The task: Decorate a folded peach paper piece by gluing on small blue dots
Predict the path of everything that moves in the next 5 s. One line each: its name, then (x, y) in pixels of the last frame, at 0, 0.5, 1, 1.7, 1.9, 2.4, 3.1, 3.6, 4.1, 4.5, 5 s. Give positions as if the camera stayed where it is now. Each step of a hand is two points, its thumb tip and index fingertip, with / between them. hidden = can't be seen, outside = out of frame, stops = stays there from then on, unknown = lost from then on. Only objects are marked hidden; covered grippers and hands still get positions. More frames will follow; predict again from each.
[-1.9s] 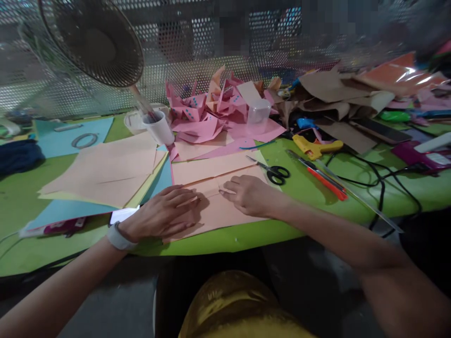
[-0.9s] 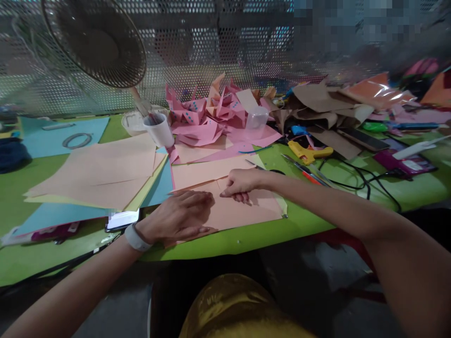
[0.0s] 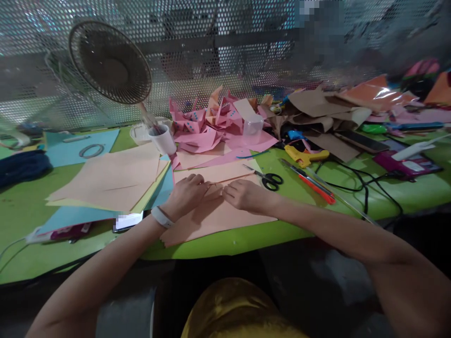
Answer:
folded peach paper piece: (216, 189) (219, 197) (224, 197) (225, 195) (226, 194) (227, 193) stops
left hand: (208, 187)/(207, 186) (213, 203)/(218, 190) (221, 219)/(230, 200) (223, 224)/(225, 193) (223, 225)/(228, 195) (226, 219)/(226, 196) (228, 222)/(229, 191) (233, 216)/(232, 189) stops
right hand: (231, 195)/(225, 195) (235, 192)/(232, 193) (232, 190)/(231, 190) (229, 184)/(229, 186) (229, 183)/(228, 185) (227, 181)/(229, 183) (230, 179)/(233, 182) (231, 180)/(233, 180) (230, 179)/(233, 179) (233, 178)/(232, 179) (229, 187)/(235, 187)

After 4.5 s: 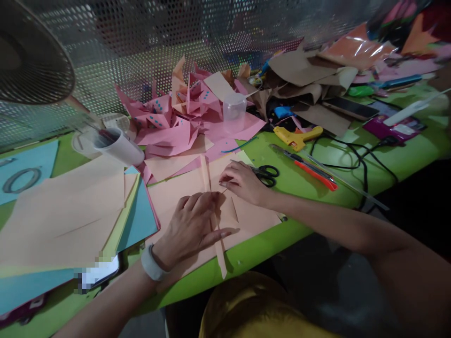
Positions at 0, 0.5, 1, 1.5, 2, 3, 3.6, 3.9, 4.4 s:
left hand: (233, 236)/(224, 199) (235, 238)/(226, 199) (233, 237)/(225, 202) (232, 236)/(226, 203) (221, 191)/(205, 202) (222, 202)/(204, 207) (218, 194)/(206, 203) (214, 212)/(218, 202) (211, 215)/(217, 208)
right hand: (222, 183)/(222, 184) (220, 196)/(227, 194) (226, 194)/(235, 190) (221, 194)/(233, 192) (223, 193)/(233, 194) (221, 193)/(233, 193) (222, 190)/(235, 193) (224, 208)/(232, 194) (225, 214)/(228, 197)

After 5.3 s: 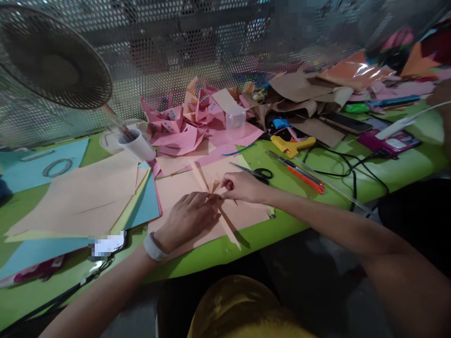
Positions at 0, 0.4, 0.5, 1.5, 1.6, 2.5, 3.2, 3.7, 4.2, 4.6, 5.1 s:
left hand: (215, 215)/(221, 203) (214, 214)/(214, 209) (213, 214)/(215, 208) (216, 214)/(216, 198) (221, 219)/(217, 198) (224, 221)/(221, 195) stops
right hand: (221, 198)/(223, 188) (222, 196)/(222, 198) (223, 198)/(223, 200) (227, 201)/(226, 200) (228, 200)/(225, 200) (228, 194)/(226, 195) (231, 199)/(226, 196) (232, 193)/(228, 191) (225, 196)/(234, 202) (228, 197)/(239, 203) (222, 199)/(235, 205)

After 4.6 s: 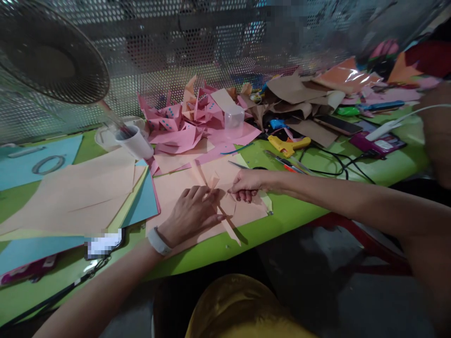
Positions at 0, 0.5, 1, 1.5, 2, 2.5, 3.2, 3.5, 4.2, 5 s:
folded peach paper piece: (220, 199) (220, 199) (217, 196) (217, 196) (217, 196) (217, 196) (216, 197) (213, 196) (208, 188) (192, 188)
left hand: (225, 219)/(222, 194) (225, 217)/(222, 195) (222, 189)/(204, 201) (221, 195)/(204, 201) (217, 196)/(204, 199) (217, 196)/(205, 197) (217, 191)/(206, 200) (205, 187)/(196, 199) (192, 179)/(192, 195) (197, 184)/(199, 192)
right hand: (227, 195)/(238, 200) (221, 197)/(234, 202) (223, 196)/(234, 202) (222, 196)/(234, 203) (222, 197)/(234, 203) (223, 197)/(234, 204) (220, 197)/(235, 202) (222, 197)/(228, 190) (216, 189)/(224, 189) (188, 169)/(202, 179)

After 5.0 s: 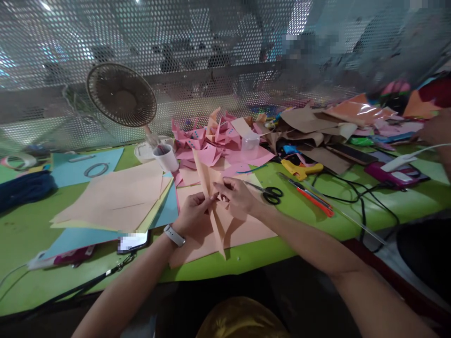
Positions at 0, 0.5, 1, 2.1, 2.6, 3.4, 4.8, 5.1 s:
folded peach paper piece: (214, 199) (209, 196) (205, 190) (202, 190) (202, 192) (198, 188) (201, 185) (203, 187)
left hand: (219, 196)/(219, 204) (206, 186)/(211, 193) (204, 185)/(202, 197) (202, 185)/(200, 196) (203, 185)/(202, 196) (201, 184)/(205, 188) (210, 194)/(209, 196) (210, 193)/(209, 195)
right hand: (214, 182)/(222, 192) (213, 194)/(223, 200) (210, 194)/(219, 202) (223, 212)/(200, 204) (216, 212)/(206, 214) (210, 216)/(208, 214) (215, 197)/(216, 198) (233, 177)/(232, 167)

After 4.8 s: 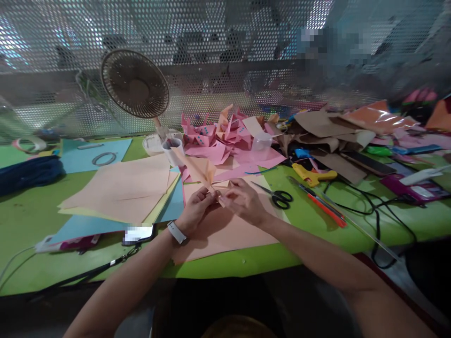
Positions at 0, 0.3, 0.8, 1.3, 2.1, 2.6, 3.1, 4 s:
left hand: (220, 193)/(218, 195) (219, 192)/(217, 194) (218, 190)/(218, 188) (217, 189)/(218, 183) (218, 189)/(219, 184) (217, 189)/(218, 185) (216, 189)/(217, 180) (216, 189)/(216, 185)
right hand: (224, 196)/(225, 197) (246, 177)/(245, 167) (222, 196)/(229, 207) (217, 203)/(222, 211) (217, 201)/(222, 212) (217, 199)/(222, 211) (217, 200)/(222, 211) (223, 194)/(227, 207)

